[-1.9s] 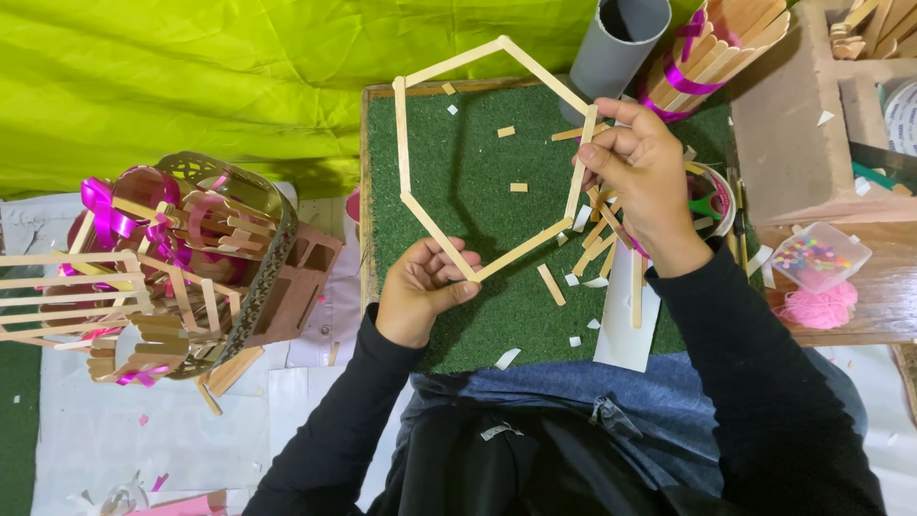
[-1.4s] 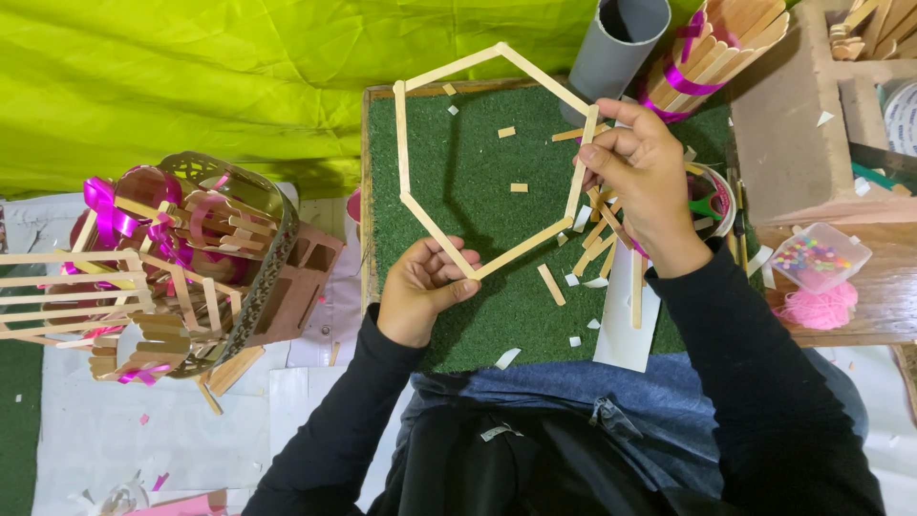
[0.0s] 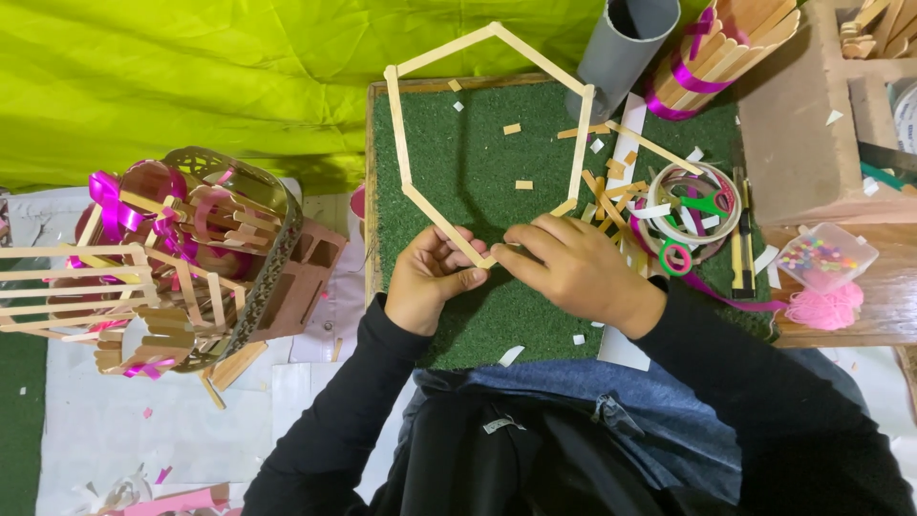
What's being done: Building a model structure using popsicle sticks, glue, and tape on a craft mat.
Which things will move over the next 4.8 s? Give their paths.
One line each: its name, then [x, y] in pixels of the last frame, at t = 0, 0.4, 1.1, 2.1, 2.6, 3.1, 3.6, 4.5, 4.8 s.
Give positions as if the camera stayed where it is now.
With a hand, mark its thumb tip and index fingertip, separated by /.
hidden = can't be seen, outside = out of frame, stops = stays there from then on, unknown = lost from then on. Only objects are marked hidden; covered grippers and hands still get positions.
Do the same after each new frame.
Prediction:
hexagonal popsicle stick frame: [490, 145] [485, 143] [492, 158] [492, 164] [493, 169] [500, 180] [486, 191] stops
left hand: [486, 275]/[469, 235] [489, 279]/[471, 236] [420, 212]/[400, 173] [416, 221]/[401, 186] [417, 224]/[402, 187] [428, 225]/[405, 186] [422, 242]/[405, 206] stops
right hand: [509, 246]/[499, 249] [508, 243]/[501, 249] [512, 256]/[507, 263] [517, 259]/[508, 260] [521, 259]/[507, 259] [514, 264]/[507, 265] [512, 271]/[505, 275] [511, 276]/[503, 276] [511, 281]/[503, 277]

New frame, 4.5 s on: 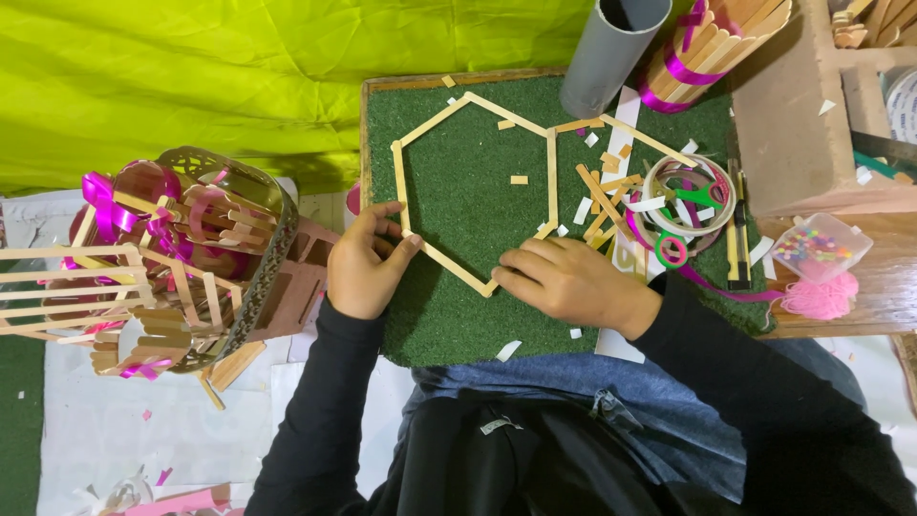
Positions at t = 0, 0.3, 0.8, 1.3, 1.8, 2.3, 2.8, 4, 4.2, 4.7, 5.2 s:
thin white tape roll: [688, 195] [688, 195] [688, 195] [688, 195] [700, 193] [741, 204] [600, 201] [563, 151] [572, 148] [596, 192] [592, 175]
single wooden popsicle stick: hidden hidden hidden [651, 281] [651, 281] [651, 281] [651, 281] [659, 288] [631, 248] [640, 256] [640, 256]
left hand: [414, 244]/[397, 210] [415, 245]/[395, 210] [389, 222]/[378, 198] [557, 157]/[556, 148] [568, 192]/[574, 188] [608, 224]/[613, 195] [552, 216]/[592, 203] [545, 174]/[553, 160] [539, 167]/[566, 148] [535, 174]/[570, 176] [553, 171]/[578, 169]
right hand: [507, 274]/[498, 274] [507, 278]/[498, 275] [595, 237]/[573, 236] [717, 198]/[718, 194] [690, 239]/[693, 216] [776, 246]/[785, 214] [720, 247]/[747, 210] [690, 325]/[694, 323] [662, 292]/[658, 297] [632, 208]/[640, 182] [629, 176]/[627, 153]

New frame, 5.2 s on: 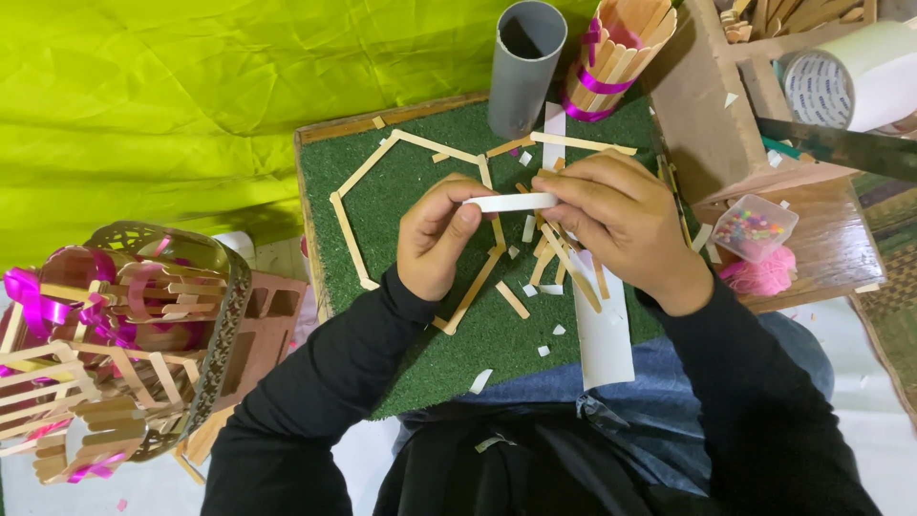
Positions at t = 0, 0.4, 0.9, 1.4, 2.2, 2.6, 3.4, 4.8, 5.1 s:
thin white tape roll: [510, 204] [505, 177] [515, 166] [528, 199] [515, 260] [492, 229] [477, 229] [491, 250] [495, 250]
green and pink scissors: [618, 220] [618, 220] [618, 220] [618, 220] [618, 220] [621, 213] [633, 224] [575, 251] [569, 251]
left hand: [474, 205]/[499, 198] [472, 183]/[496, 179] [500, 186]/[516, 178] [501, 201]/[518, 207] [510, 217]/[527, 205] [483, 207]/[476, 192] [500, 227]/[503, 202] [514, 250]/[524, 213] [514, 250]/[528, 209]
right hand: [542, 201]/[536, 181] [540, 170]/[531, 150] [546, 160]/[538, 137] [531, 207]/[544, 154] [522, 218]/[566, 116] [648, 224]/[640, 171] [659, 260]/[643, 200] [607, 277]/[578, 245] [595, 286]/[578, 240]

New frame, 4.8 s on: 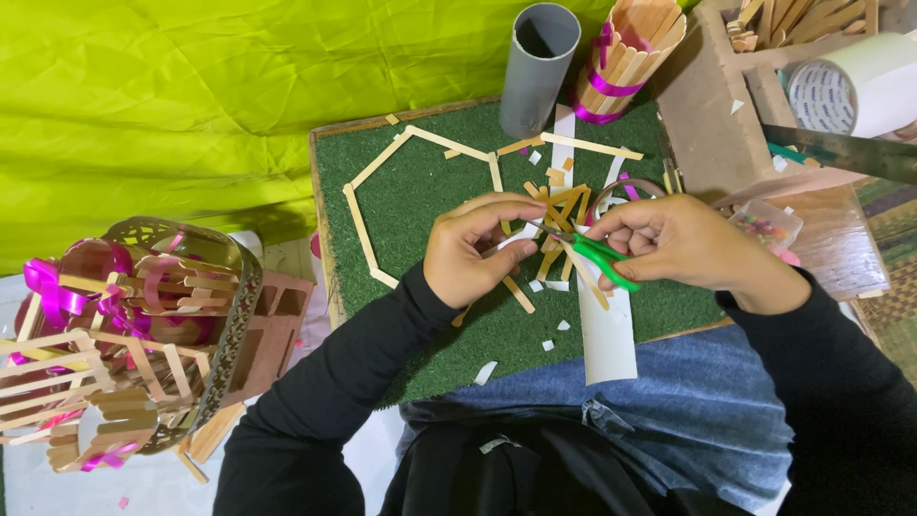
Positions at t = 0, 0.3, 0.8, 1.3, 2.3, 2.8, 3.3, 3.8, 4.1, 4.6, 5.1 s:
thin white tape roll: [504, 249] [508, 249] [502, 241] [516, 243] [557, 305] [569, 316] [579, 318] [581, 327] stops
green and pink scissors: [587, 251] [583, 251] [640, 220] [655, 213] [661, 227] stops
short strip of white tape: hidden hidden [545, 216] [557, 226] [582, 256] stops
left hand: [529, 249]/[540, 213] [528, 249]/[544, 208] [525, 241]/[532, 187] [519, 241]/[541, 196] [585, 370]/[578, 376] [592, 399]/[572, 389] [584, 383]/[596, 374] [451, 279]/[462, 255] [458, 336]/[457, 288] [469, 319]/[452, 298] [457, 320]/[444, 305]
right hand: [618, 277]/[590, 245] [607, 286]/[590, 240] [651, 254]/[669, 208] [650, 227]/[630, 206] [602, 216]/[588, 164] [587, 250]/[552, 216] [623, 233]/[630, 172] [652, 301]/[661, 244] [635, 328]/[640, 264] [631, 325]/[636, 267] [518, 293]/[464, 259]

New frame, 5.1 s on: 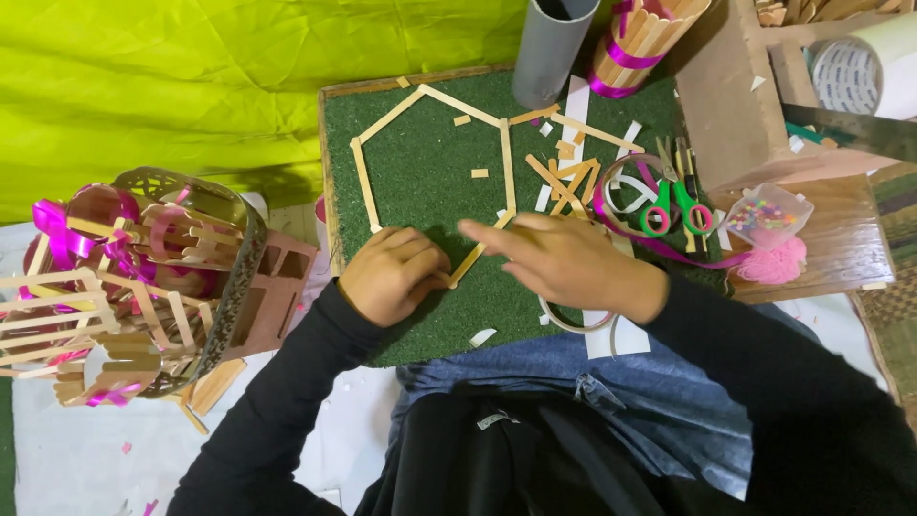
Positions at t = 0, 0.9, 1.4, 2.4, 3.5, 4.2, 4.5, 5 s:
single wooden popsicle stick: [591, 237] [591, 237] [591, 237] [591, 237] [645, 230] [687, 113] [701, 136] [655, 104]
short strip of white tape: [583, 201] [583, 201] [583, 201] [583, 201] [619, 208] [698, 163] [690, 171] [644, 143]
left hand: [455, 283]/[442, 267] [448, 276]/[434, 274] [452, 279]/[437, 274] [440, 262]/[445, 231] [580, 196]/[584, 194] [624, 248]/[653, 198] [617, 256]/[648, 211] [599, 224]/[618, 183]
right hand: [518, 256]/[464, 216] [486, 270]/[429, 222] [492, 275]/[439, 216] [663, 242]/[679, 174] [730, 285]/[774, 245] [646, 232]/[701, 227] [637, 252]/[687, 217] [613, 317]/[759, 159]

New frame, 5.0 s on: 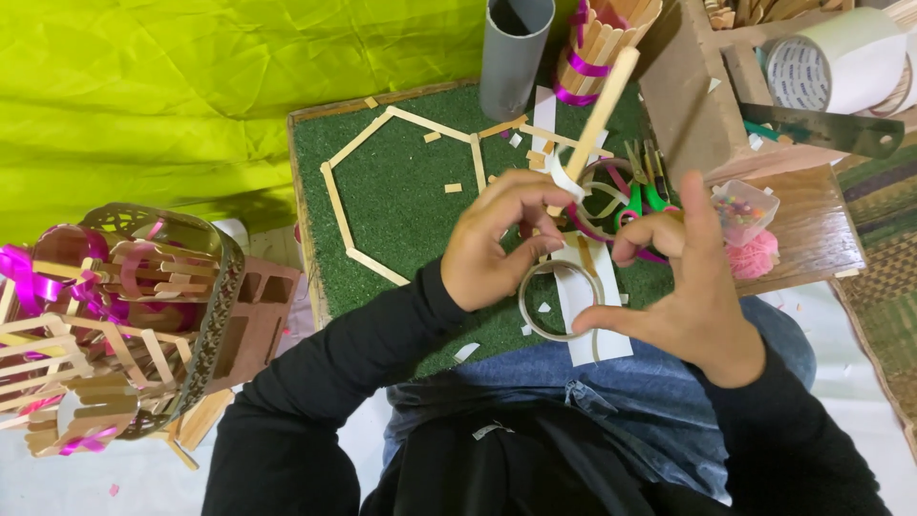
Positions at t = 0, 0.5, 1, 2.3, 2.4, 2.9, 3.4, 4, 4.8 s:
single wooden popsicle stick: [596, 123] [631, 166] [604, 142] [587, 169] [585, 172] [584, 177] [605, 205] [545, 223] [534, 257]
short strip of white tape: [563, 175] [577, 205] [562, 194] [549, 230] [547, 233] [547, 228] hidden hidden hidden
left hand: [555, 241]/[566, 202] [571, 251]/[582, 229] [551, 249]/[568, 218] [537, 233]/[557, 213] [536, 236]/[556, 218] [538, 240]/[549, 194] [533, 253]/[545, 204] [530, 228]/[503, 195] [537, 226]/[534, 186]
right hand: [577, 331]/[691, 174] [587, 261]/[585, 206] [611, 223]/[757, 127] [570, 229]/[564, 172] [568, 229]/[555, 175] [562, 221]/[539, 177] [552, 223]/[589, 193] [557, 228]/[566, 225] [543, 205]/[589, 216]

